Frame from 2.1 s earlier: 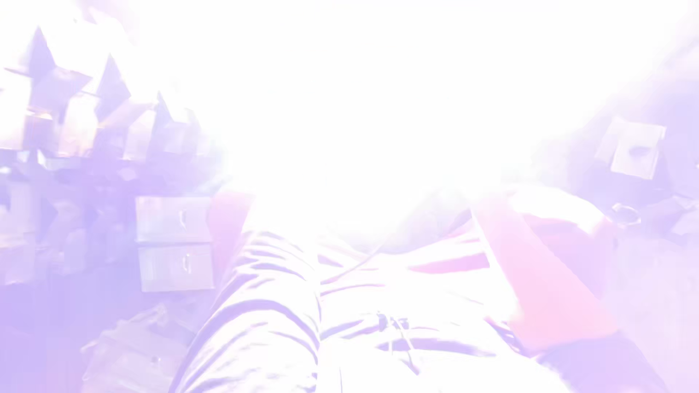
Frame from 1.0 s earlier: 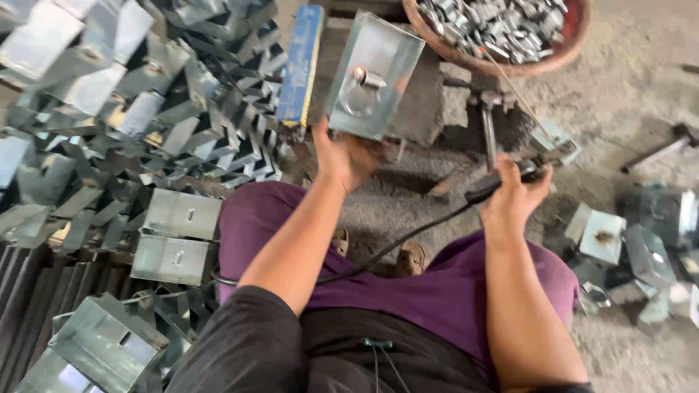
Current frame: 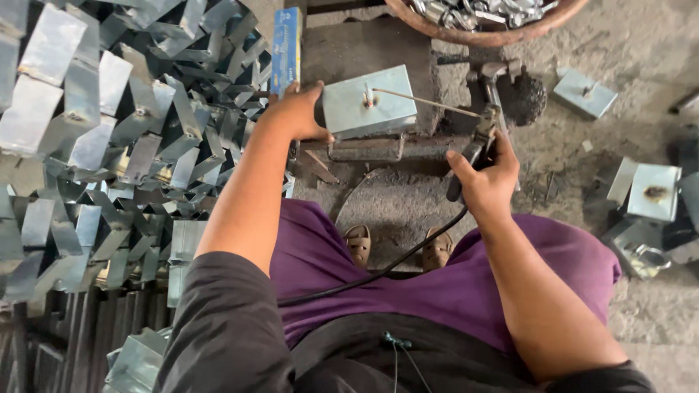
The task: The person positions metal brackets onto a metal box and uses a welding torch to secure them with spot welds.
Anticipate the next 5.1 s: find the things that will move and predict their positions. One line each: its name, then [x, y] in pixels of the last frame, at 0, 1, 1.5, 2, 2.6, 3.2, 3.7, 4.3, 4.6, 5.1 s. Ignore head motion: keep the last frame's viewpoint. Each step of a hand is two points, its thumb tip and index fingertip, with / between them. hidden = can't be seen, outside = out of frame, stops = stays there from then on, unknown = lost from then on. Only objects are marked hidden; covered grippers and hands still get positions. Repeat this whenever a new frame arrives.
black welding electrode holder: [474, 153] [472, 146] [473, 146] [473, 146] [488, 136] [391, 198] [384, 189] stops
left hand: [328, 145]/[318, 80] [326, 139]/[318, 76] [328, 141]/[318, 77] [329, 139]/[320, 75] [392, 186]/[373, 166] [419, 226]/[414, 203] [423, 225]/[421, 200] [425, 224]/[425, 197] stops
right hand: [454, 153]/[475, 134] [450, 150]/[471, 130] [451, 149]/[470, 130] [450, 150]/[471, 130] [474, 148]/[496, 117] [362, 217]/[356, 188] [349, 208]/[336, 183] [350, 207]/[338, 181] [353, 206]/[340, 180] [353, 205]/[343, 178]

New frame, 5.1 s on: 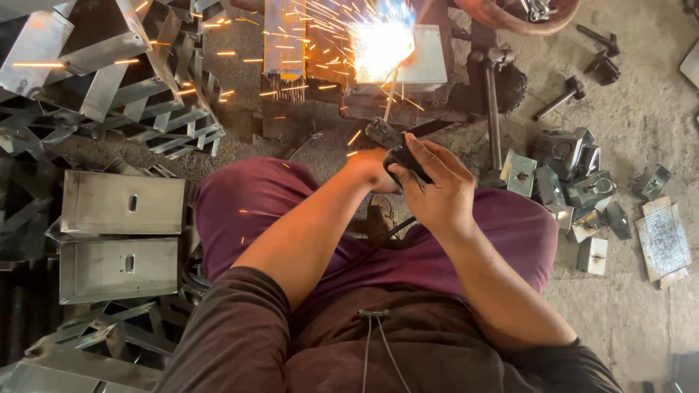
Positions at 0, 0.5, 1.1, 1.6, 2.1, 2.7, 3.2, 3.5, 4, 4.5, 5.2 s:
black welding electrode holder: [398, 152] [397, 153] [586, 165] [529, 256] [518, 261] hidden hidden hidden hidden [554, 279] [554, 279]
galvanized metal box with ring bracket: [400, 56] [400, 56] [400, 56] [422, 65] [567, 169] hidden hidden hidden hidden hidden hidden
slotted galvanized metal box: [123, 203] [123, 203] [123, 203] [123, 203] [123, 203] [123, 203] [123, 203] [86, 220] [62, 228] [315, 145] [406, 122]
left hand: [403, 194]/[400, 166] [399, 192]/[397, 165] [390, 128]/[380, 86] [384, 99]/[391, 24] [534, 183]/[581, 130] [225, 118]/[203, 110] [69, 258]/[40, 267] [92, 237]/[73, 252] [95, 228]/[92, 221] [246, 90]/[248, 83] [412, 92]/[410, 81]
right hand: [393, 167]/[408, 134] [394, 167]/[408, 135] [620, 162]/[580, 151] [524, 251]/[513, 249] [526, 259]/[516, 267] [530, 197]/[528, 199] [403, 145]/[407, 147] [396, 143]/[398, 142] [398, 155]/[399, 154] [408, 161]/[410, 153] [402, 159]/[410, 146]

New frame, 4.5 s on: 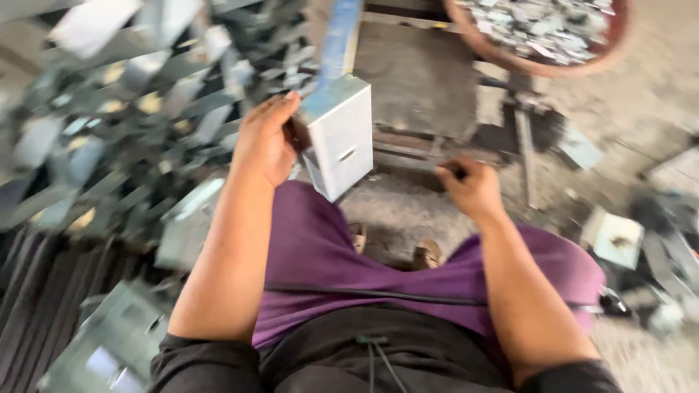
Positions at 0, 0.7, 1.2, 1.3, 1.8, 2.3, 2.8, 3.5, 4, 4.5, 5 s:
slotted galvanized metal box: [336, 136] [426, 140] [420, 116] [423, 114] [423, 132] [423, 132] [423, 132] [423, 132] [424, 105] [415, 95] [409, 90]
steel ring bracket: hidden hidden hidden hidden [484, 94] [416, 112] [419, 113] [414, 116] [418, 94] hidden hidden
metal-handled ball-peen hammer: [524, 144] [524, 144] [524, 144] [524, 144] [529, 125] [525, 128] [690, 99] [586, 62] [552, 85] [545, 126] [543, 127]
left hand: [292, 100]/[298, 100] [440, 113]/[438, 105] [575, 78]/[579, 55] [570, 76]/[566, 54] [482, 69]/[483, 71] [422, 92]/[414, 90] [423, 93]/[416, 93] [409, 99]/[407, 91] [409, 86]/[404, 82] [419, 119]/[412, 103] [412, 81]/[411, 75]
right hand: [440, 171]/[446, 166] [439, 172]/[454, 165] [448, 167]/[476, 133] [461, 164]/[486, 132] [515, 154]/[530, 141] [516, 162]/[528, 155] [622, 132]/[620, 116] [568, 161]/[554, 165] [544, 151]/[547, 153] [534, 179]/[546, 160] [638, 252]/[663, 252]

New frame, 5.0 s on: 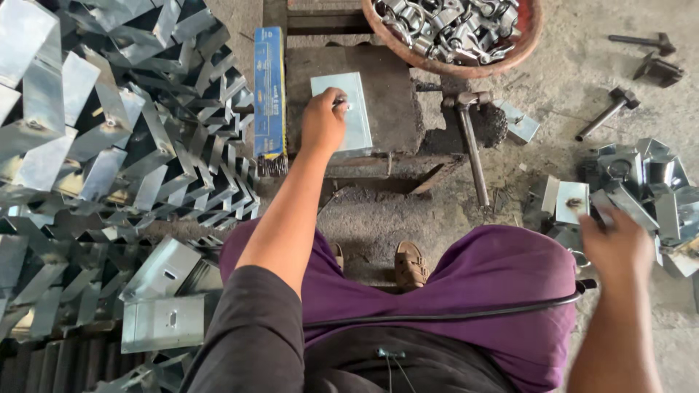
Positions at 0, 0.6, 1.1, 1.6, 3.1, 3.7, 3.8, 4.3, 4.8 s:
black welding electrode holder: [585, 286] [642, 247] [475, 156] [446, 139] [429, 147] [430, 144] [429, 146] [433, 142] [427, 145]
left hand: [343, 101]/[341, 95] [343, 96]/[334, 86] [336, 97]/[333, 91] [333, 98]/[332, 93] [333, 97]/[331, 92] [327, 96]/[325, 88] [328, 95]/[326, 89] [335, 92]/[331, 89] [336, 94]/[331, 92]
right hand: [577, 220]/[597, 214] [637, 248]/[627, 243] [475, 146]/[489, 136] [423, 153]/[443, 133] [402, 165]/[427, 135] [407, 165]/[424, 140] [406, 165]/[423, 140] [406, 159]/[429, 131] [402, 162]/[425, 133]

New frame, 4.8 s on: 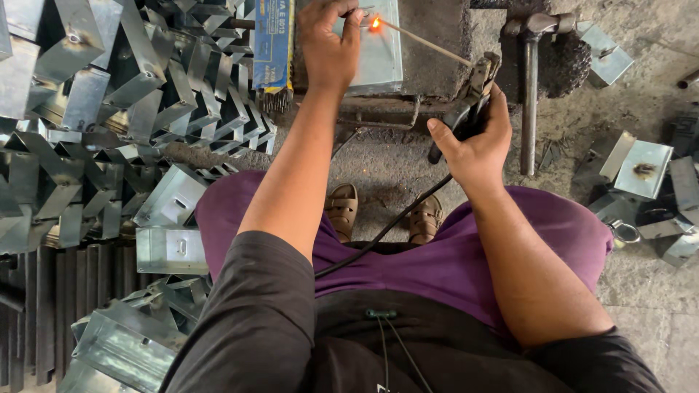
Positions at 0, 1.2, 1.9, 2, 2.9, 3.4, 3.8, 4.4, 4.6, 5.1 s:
black welding electrode holder: [467, 107] [496, 94] [495, 138] [513, 143] [526, 135] [503, 117] [498, 119] [498, 120] [503, 121] [505, 119]
slotted galvanized metal box: [371, 40] [371, 40] [342, 40] [338, 34] [386, 63] [390, 58] [393, 47] [389, 43] [390, 42] [396, 41]
left hand: [358, 12]/[352, 10] outside [380, 80]/[312, 56] [323, 70]/[310, 57] [341, 106]/[327, 19] [329, 98]/[326, 19] [327, 88]/[328, 15] [321, 82]/[321, 12] [324, 75]/[323, 10] [319, 70]/[328, 8]
right hand: [432, 120]/[470, 81] [460, 100]/[501, 69] [472, 126]/[509, 103] [494, 126]/[532, 107] [516, 118]/[541, 106] [472, 129]/[503, 96] [475, 128]/[497, 98] [477, 127]/[493, 107] stops

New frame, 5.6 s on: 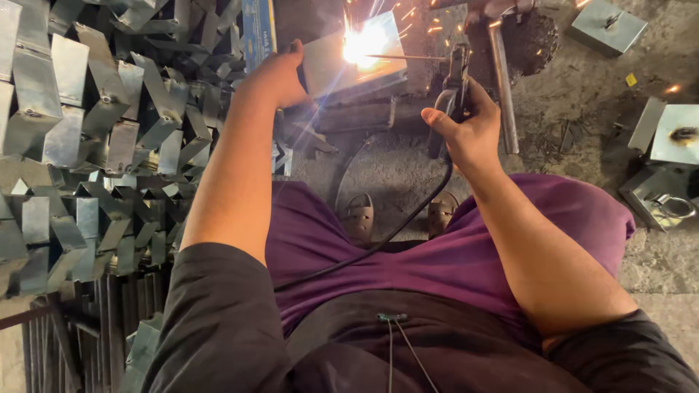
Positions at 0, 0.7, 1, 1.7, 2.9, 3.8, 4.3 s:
black welding electrode holder: [449, 100] [346, 175] [339, 154] [346, 144] [354, 141] [684, 185] [632, 277]
slotted galvanized metal box: [354, 56] [315, 74] [315, 74] [315, 74] [315, 74] [315, 74] [348, 59]
left hand: [311, 109]/[293, 36] [395, 169]/[395, 143] [406, 188]/[417, 168] [405, 190]/[416, 166] [402, 194]/[409, 168] [322, 111]/[307, 86] [331, 100]/[309, 22]
right hand: [426, 109]/[442, 94] [327, 194]/[318, 169] [311, 176]/[297, 149] [315, 165]/[303, 134] [322, 164]/[309, 132] outside/[693, 151] [623, 284]/[619, 272]

